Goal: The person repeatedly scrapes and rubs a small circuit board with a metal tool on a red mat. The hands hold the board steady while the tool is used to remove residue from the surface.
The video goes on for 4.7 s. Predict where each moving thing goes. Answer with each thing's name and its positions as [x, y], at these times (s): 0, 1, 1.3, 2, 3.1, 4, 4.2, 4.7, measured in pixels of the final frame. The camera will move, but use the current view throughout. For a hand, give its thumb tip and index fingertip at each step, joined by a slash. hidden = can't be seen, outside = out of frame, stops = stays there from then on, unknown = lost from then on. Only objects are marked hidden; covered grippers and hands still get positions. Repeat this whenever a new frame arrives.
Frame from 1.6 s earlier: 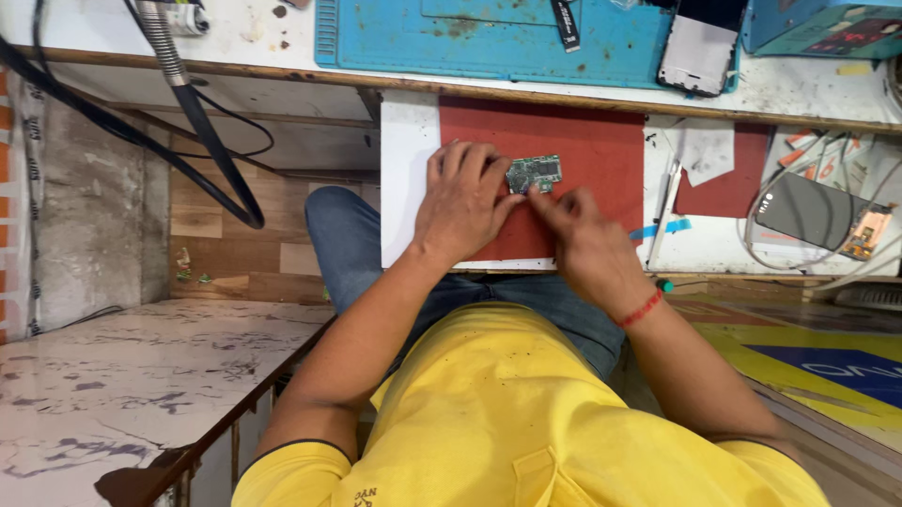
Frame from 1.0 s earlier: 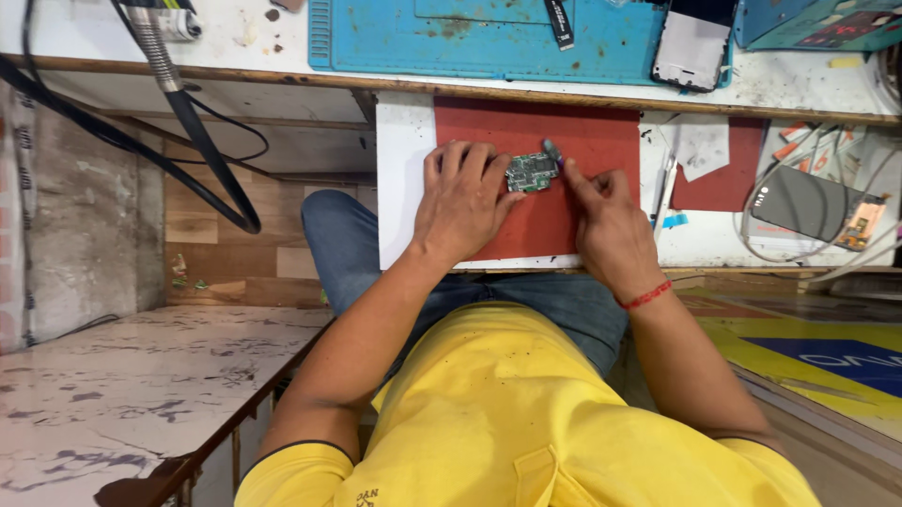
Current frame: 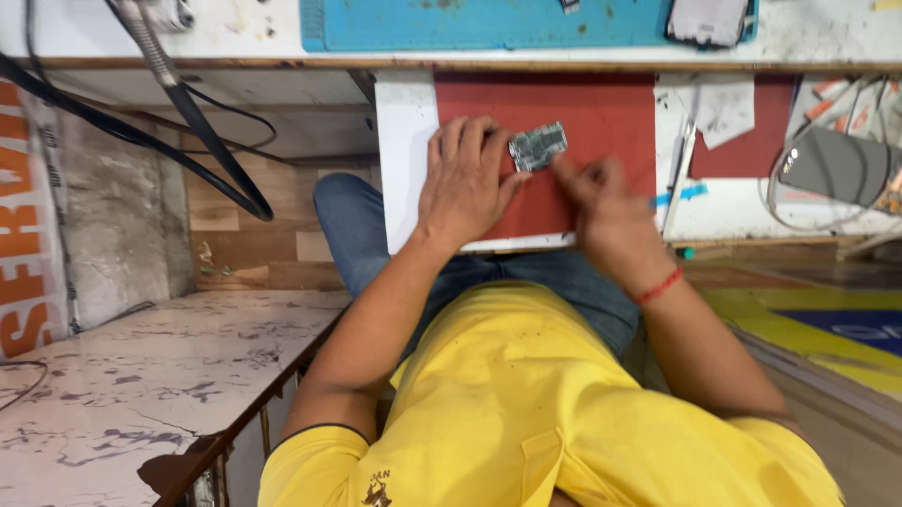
small brush-like scraping tool: [552, 158] [551, 174] [552, 169] [544, 165] [534, 174] [568, 147] [540, 167] [552, 153]
right hand: [589, 207]/[560, 161] [591, 218]/[560, 170] [591, 209]/[559, 160] [582, 208]/[549, 168] [578, 212]/[542, 172] [594, 199]/[575, 154] [569, 206]/[545, 166] [579, 197]/[558, 152]

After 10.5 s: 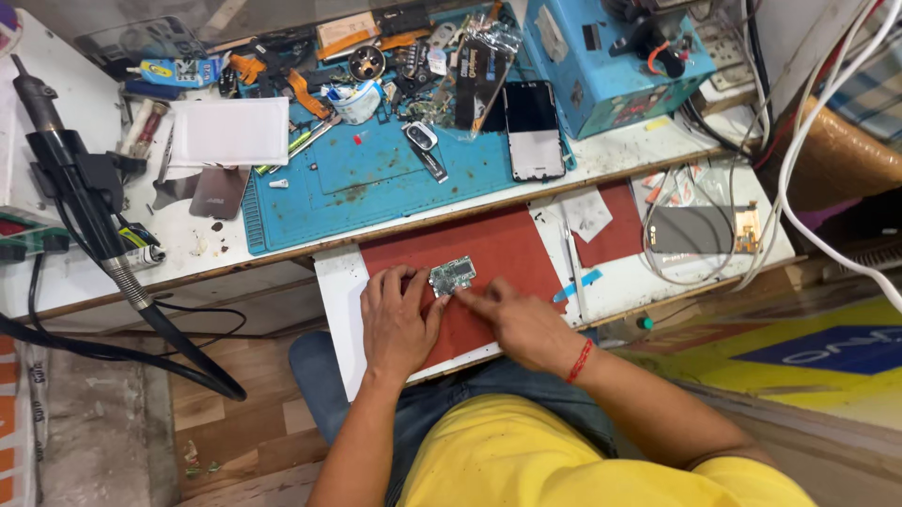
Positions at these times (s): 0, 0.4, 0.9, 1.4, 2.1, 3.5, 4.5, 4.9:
small brush-like scraping tool: [455, 290] [468, 262] [467, 266] [468, 264] [463, 266] [463, 277] [470, 262] [465, 283]
right hand: [499, 321]/[459, 286] [505, 299]/[474, 264] [508, 300]/[475, 262] [503, 294]/[471, 263] [499, 292]/[466, 265] [502, 303]/[467, 274] [504, 291]/[475, 262] [508, 310]/[468, 277]

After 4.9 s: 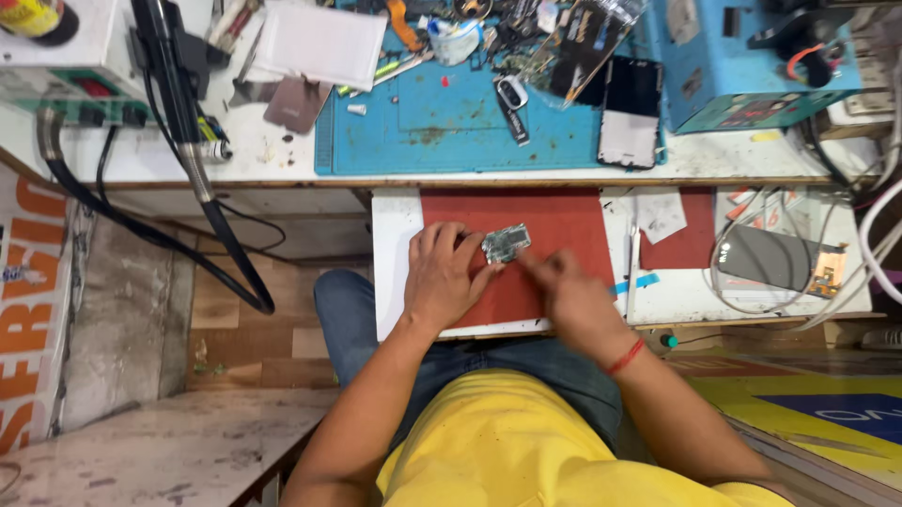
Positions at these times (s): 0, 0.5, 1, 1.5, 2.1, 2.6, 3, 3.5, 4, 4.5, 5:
small brush-like scraping tool: [516, 253] [521, 225] [517, 242] [516, 230] [533, 232] [512, 247] [523, 225] stops
left hand: [499, 268]/[483, 234] [495, 267]/[476, 233] [492, 267]/[474, 232] [495, 266]/[476, 233] [494, 265]/[476, 235] [496, 272]/[479, 238] [483, 270]/[488, 260] [496, 275]/[474, 232] [498, 277]/[474, 243] stops
right hand: [553, 290]/[521, 247] [548, 266]/[527, 231] [545, 288]/[525, 245] [551, 283]/[526, 239] [561, 266]/[535, 234] [552, 282]/[518, 247] [557, 269]/[529, 232] [552, 268]/[530, 232] [548, 273]/[529, 239] [558, 270]/[533, 231] [555, 276]/[527, 237]

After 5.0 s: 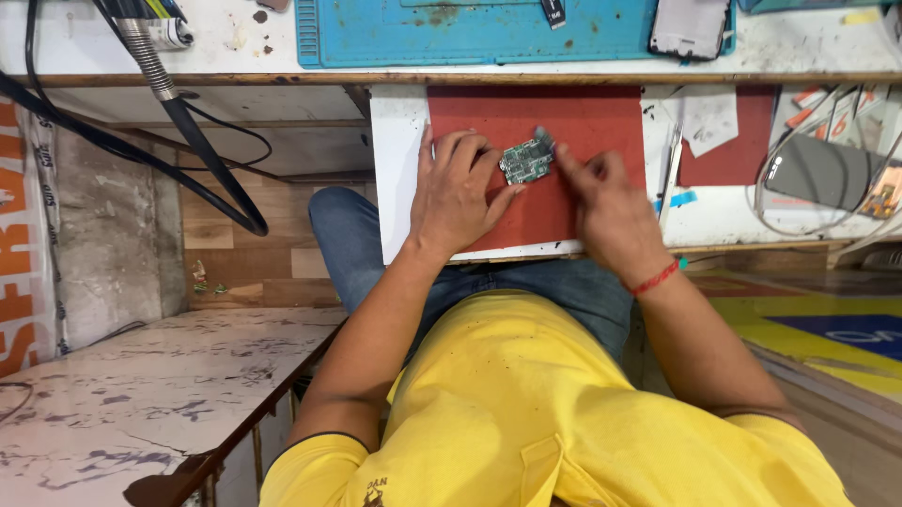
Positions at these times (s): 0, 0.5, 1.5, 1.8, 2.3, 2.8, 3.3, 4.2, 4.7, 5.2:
small brush-like scraping tool: [552, 146] [545, 155] [543, 168] [526, 182] [537, 171] [547, 160] [548, 148] [531, 167] [526, 170] [538, 157]
left hand: [519, 191]/[499, 155] [518, 194]/[498, 156] [518, 193]/[500, 155] [516, 191]/[499, 153] [516, 191]/[499, 153] [516, 192]/[497, 154] [498, 163]/[481, 163] [653, 505]/outside [523, 195]/[505, 129] [515, 189]/[499, 148]
right hand: [586, 198]/[558, 152] [577, 203]/[552, 161] [577, 208]/[547, 165] [561, 214]/[534, 177] [570, 209]/[542, 170] [573, 210]/[545, 167] [577, 205]/[548, 161] [564, 209]/[537, 172] [562, 206]/[532, 169] [573, 199]/[543, 156]

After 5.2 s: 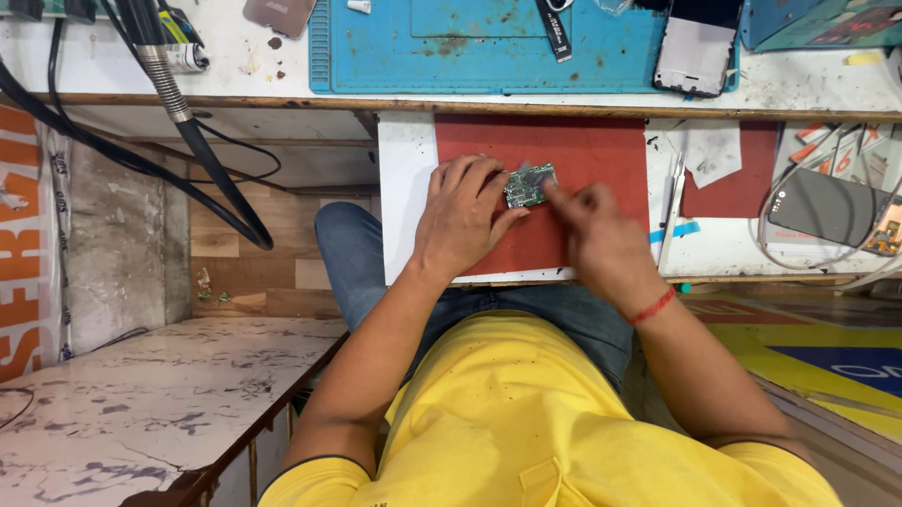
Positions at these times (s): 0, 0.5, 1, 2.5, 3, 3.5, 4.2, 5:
right hand: [576, 227]/[547, 184] [577, 216]/[556, 173] [581, 229]/[553, 184] [567, 239]/[534, 198] [581, 234]/[555, 193] [580, 224]/[556, 182] [581, 224]/[554, 184] [577, 234]/[553, 190]

